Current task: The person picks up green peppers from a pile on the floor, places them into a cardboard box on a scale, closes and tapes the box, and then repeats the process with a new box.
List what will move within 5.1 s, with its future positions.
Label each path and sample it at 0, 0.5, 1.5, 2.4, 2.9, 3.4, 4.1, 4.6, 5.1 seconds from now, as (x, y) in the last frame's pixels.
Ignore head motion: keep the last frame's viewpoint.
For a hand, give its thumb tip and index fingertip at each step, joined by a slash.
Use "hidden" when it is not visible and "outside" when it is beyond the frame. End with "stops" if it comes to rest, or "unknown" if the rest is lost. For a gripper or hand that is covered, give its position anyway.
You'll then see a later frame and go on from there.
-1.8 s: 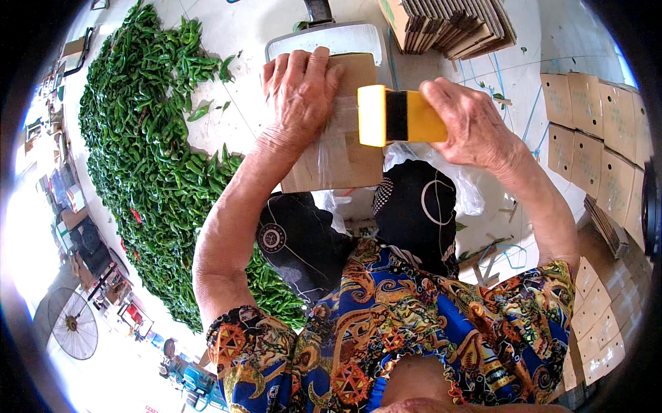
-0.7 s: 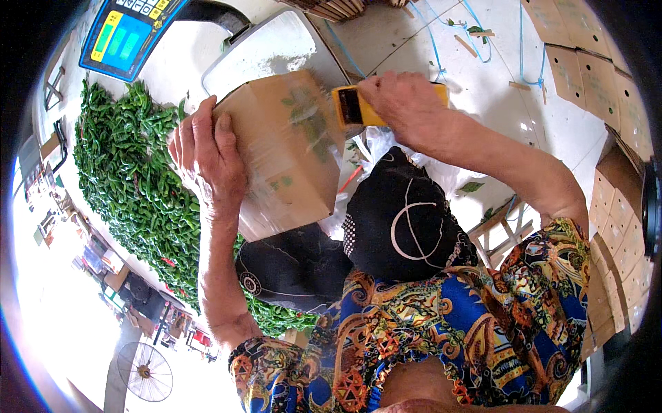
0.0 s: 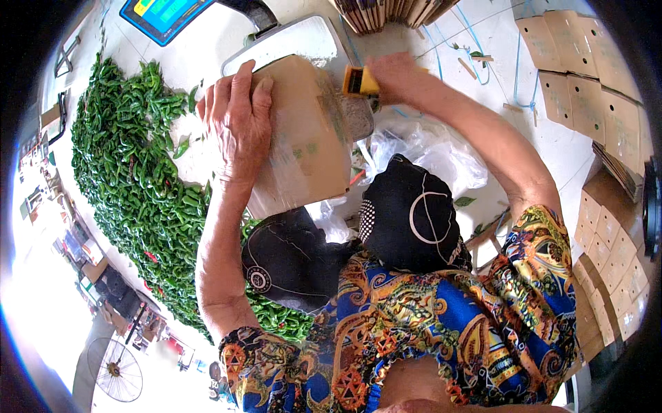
cardboard box with green print: (295, 136) (282, 143) (390, 93) (472, 97) (507, 73) (520, 48) stops
yellow tape dispenser: (364, 83) (407, 80) stops
left hand: (262, 84)/(251, 65) (272, 82)/(246, 50) (313, 73)/(306, 60) (419, 83)/(399, 52) (477, 88)/(453, 50) (496, 63)/(473, 26) (421, 99)/(415, 90) (391, 137)/(393, 128) (400, 118)/(398, 109)
right hand: (376, 92)/(373, 73) (308, 91)/(306, 47) (467, 38)/(442, 44) (529, 117)/(504, 97) (499, 89)/(513, 94) (508, 62)/(526, 71) (481, 77)/(486, 85) (414, 191)/(419, 179) (456, 161)/(460, 159)

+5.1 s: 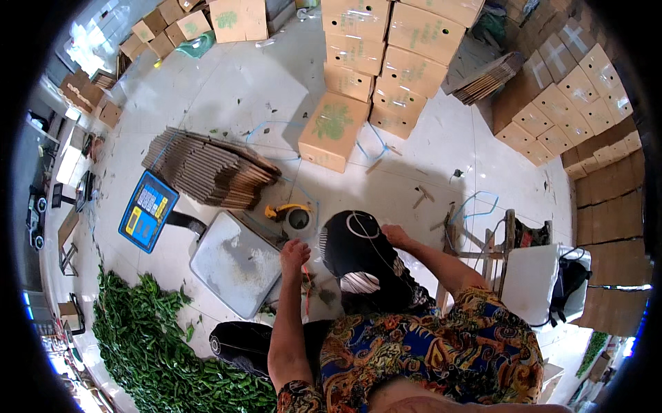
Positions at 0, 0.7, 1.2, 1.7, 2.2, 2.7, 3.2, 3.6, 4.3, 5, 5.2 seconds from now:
left hand: (300, 243)/(299, 238) (357, 27)/(350, 22) outside (347, 20)/(337, 13) (352, 85)/(350, 79) (359, 88)/(362, 76) (370, 97)/(363, 76) (365, 96)/(361, 76) stops
right hand: (376, 237)/(380, 234) (379, 214)/(381, 215) (382, 207)/(381, 207) (379, 166)/(378, 164) (368, 121)/(370, 111) (367, 109)/(367, 98) (367, 110)/(364, 101) (366, 112)/(365, 99) (361, 117)/(363, 99) stops

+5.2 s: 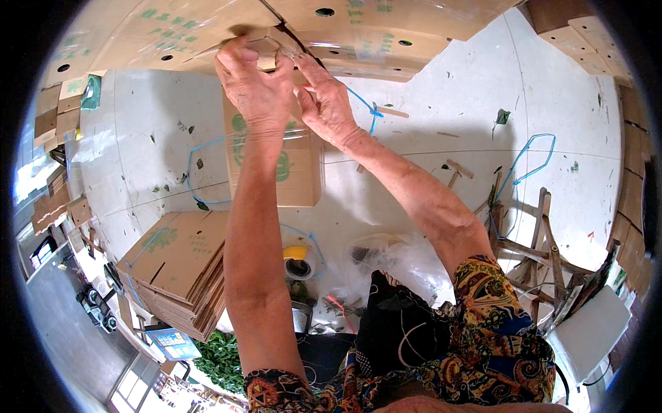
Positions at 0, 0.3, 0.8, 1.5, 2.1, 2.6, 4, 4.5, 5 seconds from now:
cardboard box with green print: (176, 254) (176, 254) (176, 254) (176, 254) (165, 259) (154, 263) (151, 269) (155, 263) (199, 266)
left hand: (281, 55)/(249, 44) (287, 57)/(246, 40) (279, 86)/(225, 70) (311, 257)/(304, 248) (302, 317)/(297, 309) (293, 319)/(288, 310) (212, 293)/(186, 288) (218, 296)/(197, 292) (272, 314)/(263, 309)
right hand: (301, 90)/(295, 59) (289, 102)/(286, 71) (318, 99)/(315, 63) (255, 180)/(251, 158) (188, 255)/(196, 242) (193, 247)/(192, 244) (201, 268)/(181, 255) (200, 256)/(188, 250) (255, 250)/(240, 242)

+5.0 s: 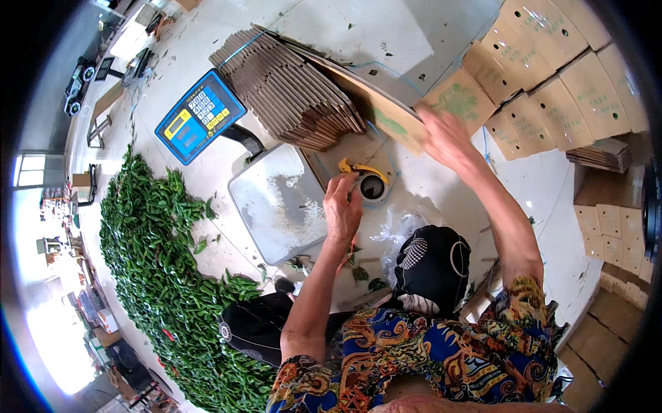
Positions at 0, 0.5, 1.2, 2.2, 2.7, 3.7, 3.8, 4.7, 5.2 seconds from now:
cardboard box with green print: (367, 98) (399, 124) (269, 237) (270, 224) (266, 225) (281, 225) (279, 226) (290, 240) (289, 247)
left hand: (355, 188)/(355, 176) (356, 244)/(355, 230) (175, 255)/(177, 233) (217, 244)/(205, 221) (217, 255)/(225, 237) (213, 227)/(217, 216) (208, 222)/(214, 207) (230, 229)/(232, 223) (216, 233)/(226, 232)
right hand: (427, 134)/(423, 121) (454, 164)/(455, 151) (323, 254)/(334, 237) (309, 167)/(319, 164) (275, 237)/(242, 235) (297, 242)/(270, 218) (299, 236)/(273, 216) (289, 207)/(300, 186) (387, 178)/(386, 162)

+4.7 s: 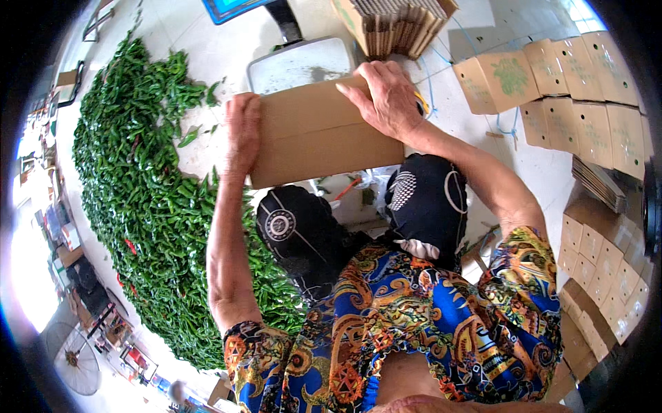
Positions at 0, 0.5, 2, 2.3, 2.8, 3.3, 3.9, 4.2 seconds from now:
yellow tape dispenser: (421, 103) (408, 105) (319, 92) (317, 99) (333, 91) (348, 85) (365, 78) (367, 78)
cardboard box with green print: (325, 131) (318, 141) (322, 121) (319, 125) (287, 134) (295, 141) stops
left hand: (253, 102)/(255, 97) (236, 102)/(245, 106) (272, 82)/(273, 77) (274, 82)/(275, 77) (238, 92)/(238, 82) (287, 94)/(313, 86) (301, 104)/(325, 98) (316, 90)/(332, 97)
right hand: (343, 90)/(360, 73) (418, 110)/(421, 95) (345, 116)/(339, 70) (348, 123)/(340, 76) (353, 116)/(343, 67) (364, 117)/(357, 66) (373, 115)/(371, 65) (374, 117)/(372, 64)

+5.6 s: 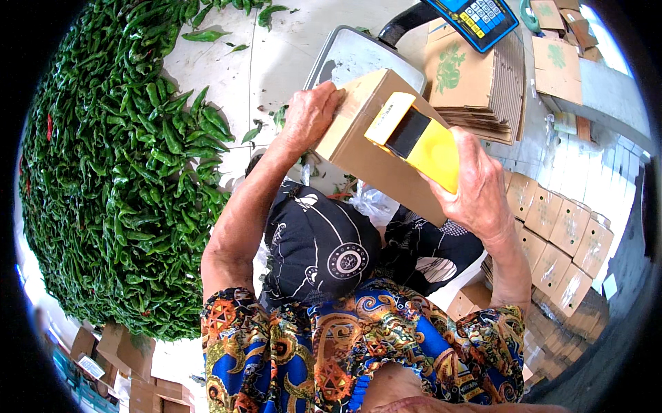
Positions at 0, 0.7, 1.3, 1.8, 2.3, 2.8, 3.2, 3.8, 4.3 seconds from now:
yellow tape dispenser: (416, 141) (418, 147) (414, 151) (416, 148) (443, 185) (425, 180) (410, 180) (385, 150) (401, 168)
cardboard box with green print: (378, 142) (370, 141) (380, 154) (363, 142) (364, 129) (355, 131) (352, 126) (348, 121) (336, 122)
left hand: (339, 97)/(335, 96) (347, 71)/(344, 70) (402, 68)/(394, 55) (362, 69)/(366, 51) (351, 48)/(336, 43) (345, 46)/(327, 39) (342, 43)/(326, 39) (339, 40)/(317, 34) (316, 27)/(294, 31)
right hand: (431, 175)/(449, 131) (441, 179)/(451, 134) (435, 180)/(452, 138) (433, 174)/(453, 137) (449, 204)/(467, 183) (428, 195)/(444, 174) (411, 198)/(425, 180) (387, 163)/(388, 153) (401, 163)/(409, 161)

